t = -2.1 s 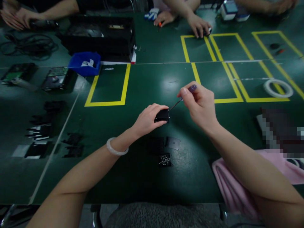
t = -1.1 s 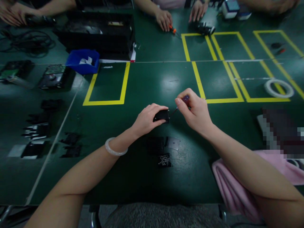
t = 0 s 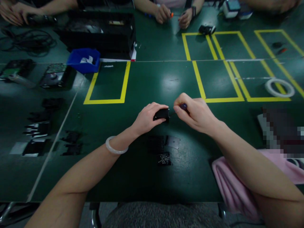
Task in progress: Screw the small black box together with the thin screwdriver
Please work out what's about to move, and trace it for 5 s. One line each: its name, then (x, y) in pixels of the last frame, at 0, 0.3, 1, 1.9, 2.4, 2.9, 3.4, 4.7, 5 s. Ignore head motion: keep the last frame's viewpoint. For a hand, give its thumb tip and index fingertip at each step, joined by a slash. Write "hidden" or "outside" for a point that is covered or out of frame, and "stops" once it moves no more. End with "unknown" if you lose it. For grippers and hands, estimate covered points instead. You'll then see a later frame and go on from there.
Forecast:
right hand: (174, 108)/(176, 110) (175, 109)/(177, 111) (175, 108)/(177, 110) (173, 102)/(176, 105) (176, 104)/(174, 103) (174, 104)/(174, 104) (174, 103)/(175, 104) (176, 104)/(173, 101) (174, 105)/(174, 104)

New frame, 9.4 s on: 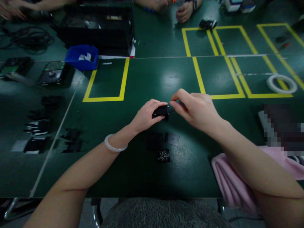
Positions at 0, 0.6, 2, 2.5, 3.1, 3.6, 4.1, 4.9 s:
thin purple-handled screwdriver: (177, 104) (177, 105) (178, 104) (178, 106) (178, 105) (178, 105) (179, 105) (183, 103)
small black tray of screws: (163, 155) (163, 155) (163, 155) (131, 161) (103, 167) (86, 164) (64, 161) (64, 161)
left hand: (163, 116)/(167, 106) (163, 116)/(167, 105) (163, 116)/(165, 104) (169, 164)/(173, 157) (100, 174)/(110, 165) unknown
right hand: (172, 101)/(173, 102) (175, 101)/(172, 99) (171, 103)/(173, 102) (171, 102)/(172, 101) (172, 102)/(173, 101) (172, 102)/(172, 101) (171, 101)/(173, 100) (177, 96)/(179, 98)

